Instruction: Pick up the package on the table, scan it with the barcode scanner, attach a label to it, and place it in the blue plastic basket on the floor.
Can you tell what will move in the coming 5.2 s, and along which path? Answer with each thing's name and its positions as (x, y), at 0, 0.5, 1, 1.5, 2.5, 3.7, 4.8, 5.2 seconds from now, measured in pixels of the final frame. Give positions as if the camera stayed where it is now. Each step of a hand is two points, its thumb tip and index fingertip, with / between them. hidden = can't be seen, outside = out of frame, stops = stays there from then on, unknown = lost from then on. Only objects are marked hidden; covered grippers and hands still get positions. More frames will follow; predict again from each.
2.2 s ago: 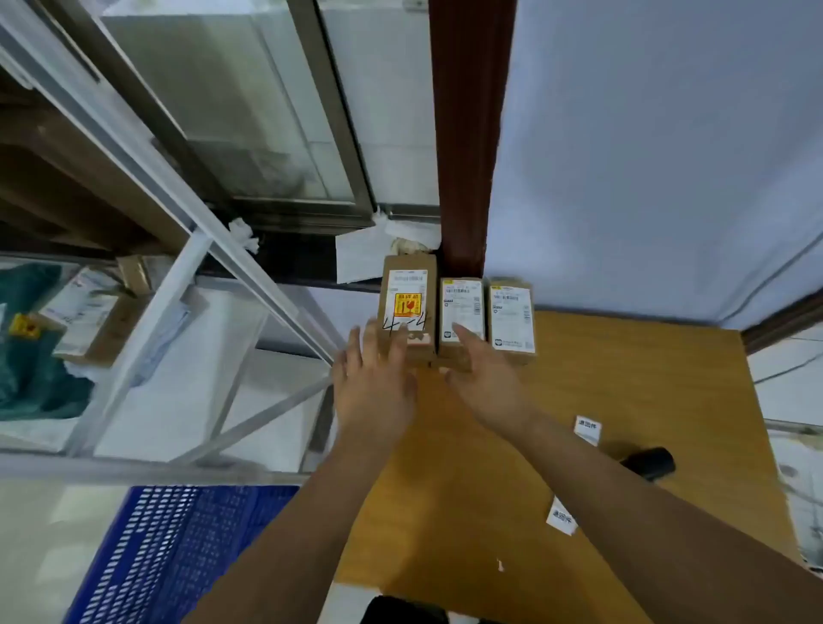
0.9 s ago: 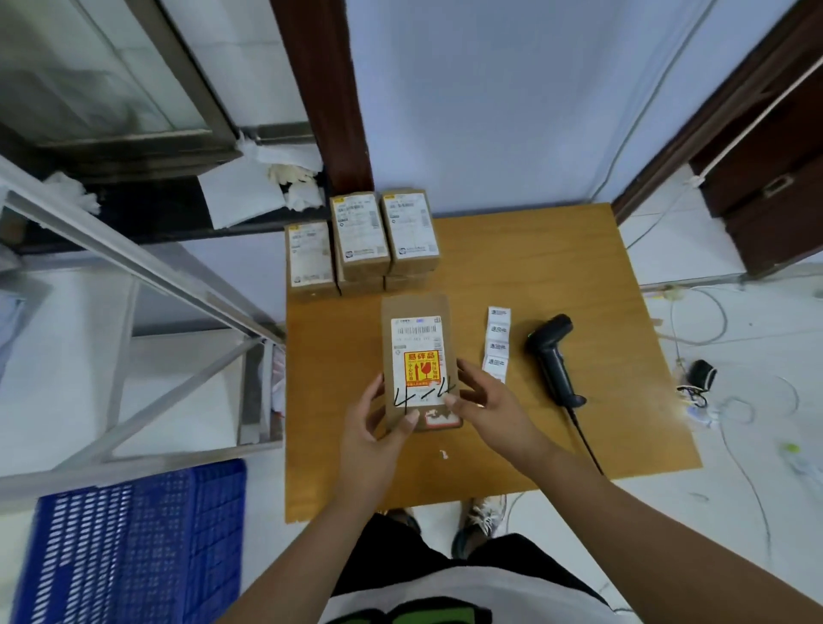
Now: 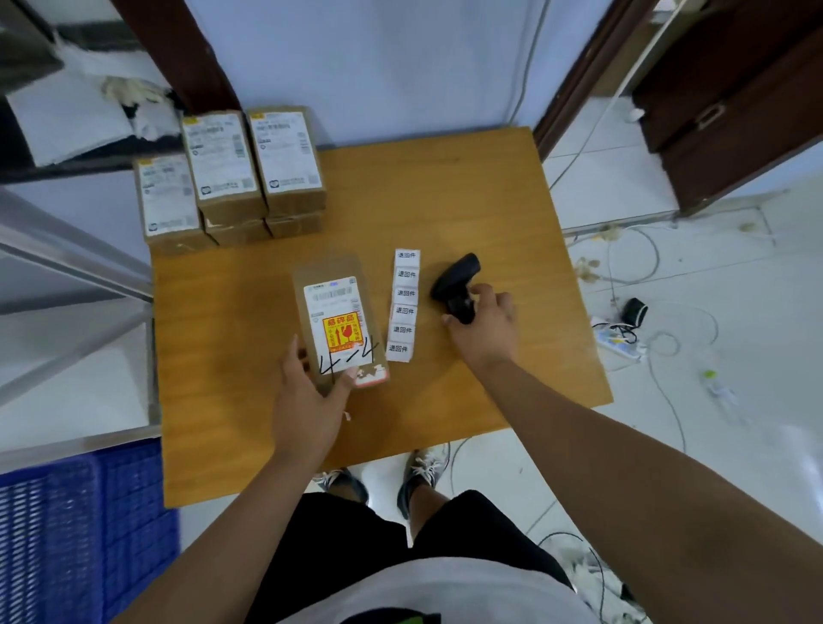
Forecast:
cardboard box with yellow fragile sticker: (338, 324) (336, 321) (325, 323) (324, 325) (316, 314) stops
black barcode scanner: (458, 288) (414, 282) (365, 295) (370, 288) (464, 293) (477, 301) stops
strip of white labels: (403, 305) (403, 305) (403, 305) (403, 305) (403, 305) (359, 335) (392, 379) (404, 370)
small white label sticker: (406, 257) (406, 257) (406, 257) (406, 257) (406, 257) (357, 264) (314, 332) (333, 327)
small white label sticker: (405, 275) (405, 275) (405, 275) (405, 275) (405, 275) (360, 293) (410, 341) hidden
left hand: (352, 366)/(293, 334) (355, 364)/(301, 335) (353, 368)/(308, 349) (353, 366)/(312, 347) (406, 312)/(399, 258) (385, 342)/(330, 265) (301, 327)/(310, 323) (328, 334)/(312, 318)
right hand: (447, 318)/(472, 293) (408, 298)/(407, 293) (343, 311)/(357, 314) (345, 307)/(356, 307) (459, 331)/(480, 296) (365, 296)/(359, 293) (413, 339)/(409, 325) (409, 331)/(420, 312)

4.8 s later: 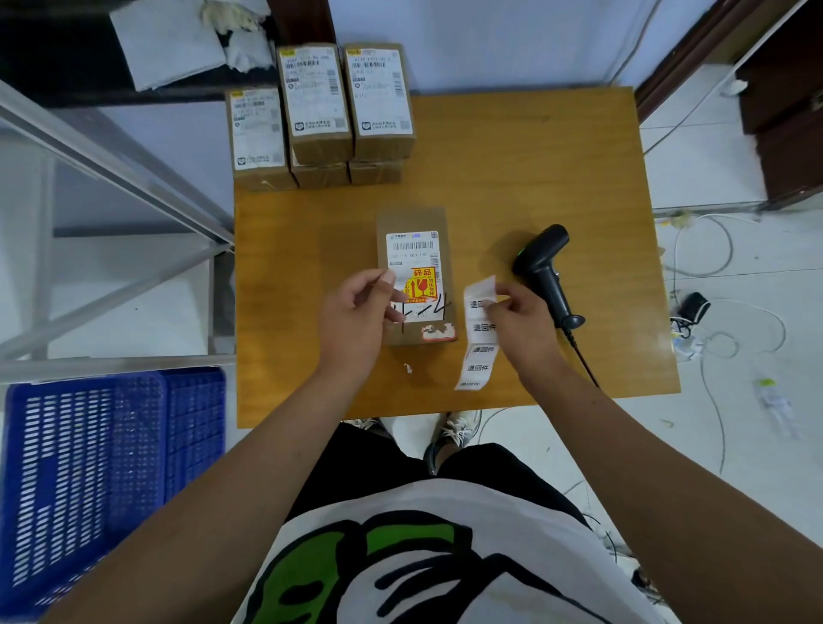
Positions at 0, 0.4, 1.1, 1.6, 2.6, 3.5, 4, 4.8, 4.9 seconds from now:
cardboard box with yellow fragile sticker: (415, 274) (415, 274) (415, 274) (415, 274) (238, 332) outside outside (81, 549) (91, 543)
small white label sticker: (393, 282) (409, 280) (418, 278) (419, 279) (265, 323) outside outside (87, 545) (98, 541)
left hand: (388, 274)/(398, 271) (409, 285)/(393, 267) (408, 283)/(398, 273) (405, 275)/(377, 271) (224, 361)/(201, 332) outside outside (98, 554)/(90, 554) (113, 543)/(104, 551)
right hand: (489, 301)/(485, 287) (482, 293)/(493, 275) (427, 273)/(429, 285) (421, 276)/(454, 277) (301, 320)/(290, 285) outside outside (99, 535)/(103, 526) (106, 533)/(111, 524)

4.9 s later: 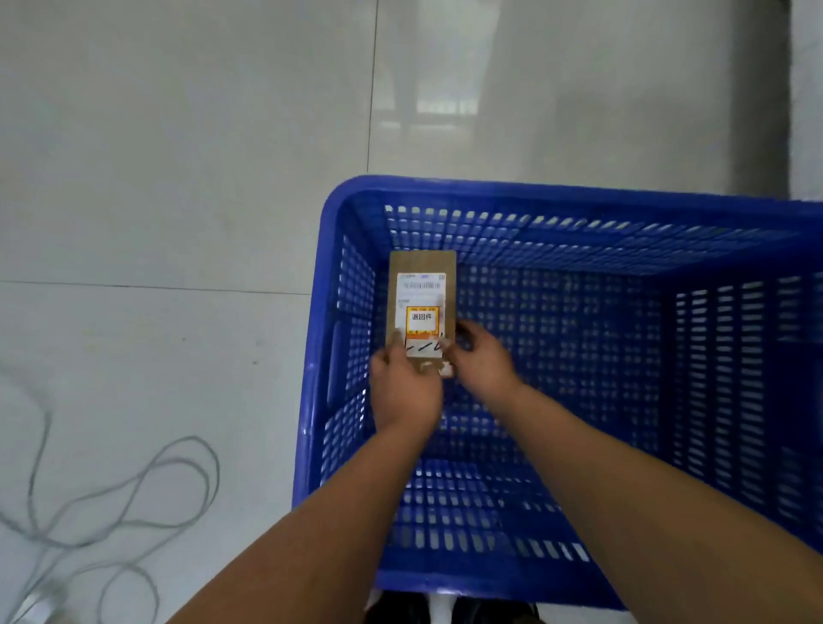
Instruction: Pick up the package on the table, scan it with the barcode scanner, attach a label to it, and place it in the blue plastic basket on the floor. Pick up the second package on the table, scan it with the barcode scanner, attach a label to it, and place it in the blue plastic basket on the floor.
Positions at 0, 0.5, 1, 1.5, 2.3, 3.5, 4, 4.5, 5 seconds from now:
cardboard box with yellow fragile sticker: (422, 309) (408, 306) (401, 283) stops
left hand: (421, 362)/(399, 327) (400, 375)/(390, 329) (507, 404)/(560, 346) unknown
right hand: (435, 338)/(442, 327) (413, 337)/(421, 324) (626, 439)/(625, 375) unknown

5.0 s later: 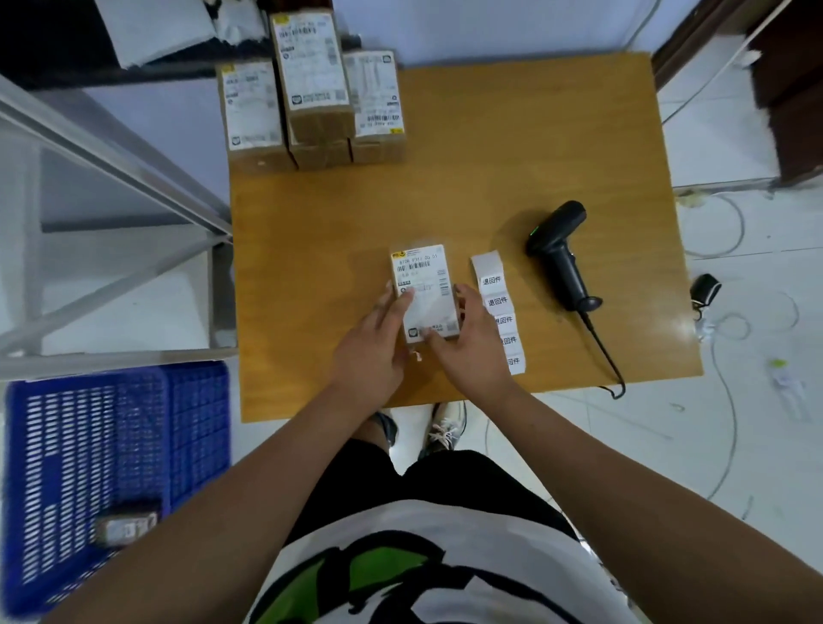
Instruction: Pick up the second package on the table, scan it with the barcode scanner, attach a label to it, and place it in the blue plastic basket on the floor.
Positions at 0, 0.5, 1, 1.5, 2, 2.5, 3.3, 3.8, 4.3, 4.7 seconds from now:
small cardboard box with white shipping label: (424, 293) (432, 296) (453, 299) (444, 300) (435, 301) (430, 299) (434, 273) (435, 280) stops
black barcode scanner: (561, 253) (552, 241) (554, 278) (496, 292) (497, 281) (462, 272) (574, 245) (572, 253) (578, 264) (578, 264)
strip of white labels: (499, 313) (499, 313) (499, 313) (499, 313) (499, 313) (499, 313) (499, 313) (499, 313) (541, 281) (503, 313)
small white label sticker: (491, 280) (491, 280) (491, 280) (491, 280) (491, 280) (491, 280) (491, 280) (517, 279) (543, 278) (506, 291)
left hand: (406, 348)/(407, 290) (451, 356)/(430, 292) (442, 349)/(448, 296) (442, 360)/(446, 301) (388, 322)/(419, 276) (421, 369)/(439, 335) (466, 334)/(473, 310) (525, 289)/(530, 218) (537, 283)/(500, 233) (489, 275)/(497, 278)
right hand: (422, 329)/(456, 288) (546, 281)/(576, 253) (542, 279)/(534, 300) (481, 289)/(477, 316) (483, 288)/(486, 294) (444, 274)/(449, 299) (565, 281)/(590, 262) (559, 287)/(597, 253) (548, 293)/(550, 274) (500, 291)/(483, 292)

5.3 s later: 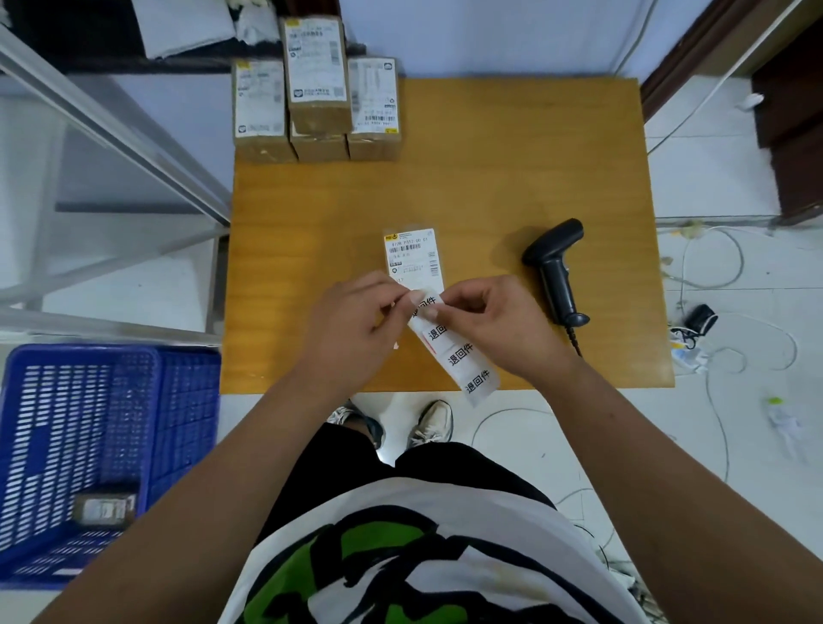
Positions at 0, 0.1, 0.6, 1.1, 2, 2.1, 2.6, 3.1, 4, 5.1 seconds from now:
small cardboard box with white shipping label: (414, 268) (414, 268) (414, 268) (414, 268) (414, 268) (414, 268) (412, 270) (326, 235) outside outside
strip of white labels: (453, 347) (448, 346) (467, 335) (490, 272) (510, 296) stops
small white label sticker: (428, 304) (422, 310) (378, 269) (414, 284) (414, 276) (415, 275) (410, 275) (328, 243) outside outside
left hand: (416, 291)/(414, 308) (410, 295)/(409, 315) (362, 261)/(379, 285) (403, 279)/(399, 265) (391, 273)/(380, 271) (397, 270)/(382, 272) (396, 264)/(395, 272) (307, 258)/(308, 238) outside outside
right hand: (423, 308)/(427, 318) (422, 308)/(426, 317) (461, 304)/(457, 298) (475, 269)/(486, 264) (423, 268)/(436, 263) (424, 266)/(438, 263) (413, 260)/(441, 269) (343, 242)/(360, 194) outside outside

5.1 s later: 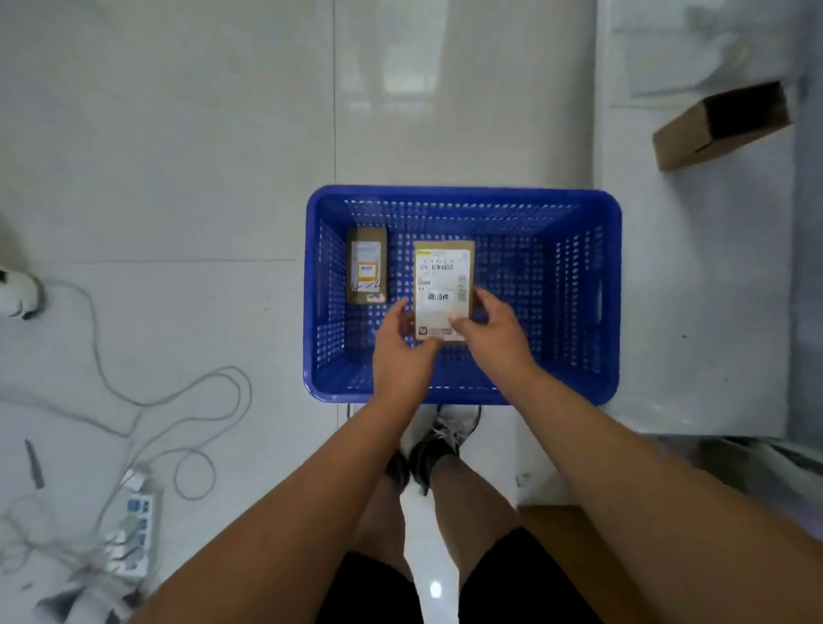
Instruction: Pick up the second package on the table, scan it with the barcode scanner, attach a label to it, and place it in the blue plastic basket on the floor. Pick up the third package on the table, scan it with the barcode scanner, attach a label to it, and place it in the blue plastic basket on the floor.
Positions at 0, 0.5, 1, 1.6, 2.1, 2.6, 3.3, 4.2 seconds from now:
small cardboard box with white shipping label: (444, 291) (408, 266) (402, 256) stops
small white label sticker: (438, 296) (406, 273) (399, 259) hidden hidden hidden hidden hidden
left hand: (439, 338)/(414, 303) (416, 289)/(403, 283) (414, 282)/(396, 265) (735, 466)/outside unknown
right hand: (451, 314)/(459, 288) (411, 282)/(412, 274) (412, 269)/(428, 260) (747, 513)/(783, 421) unknown

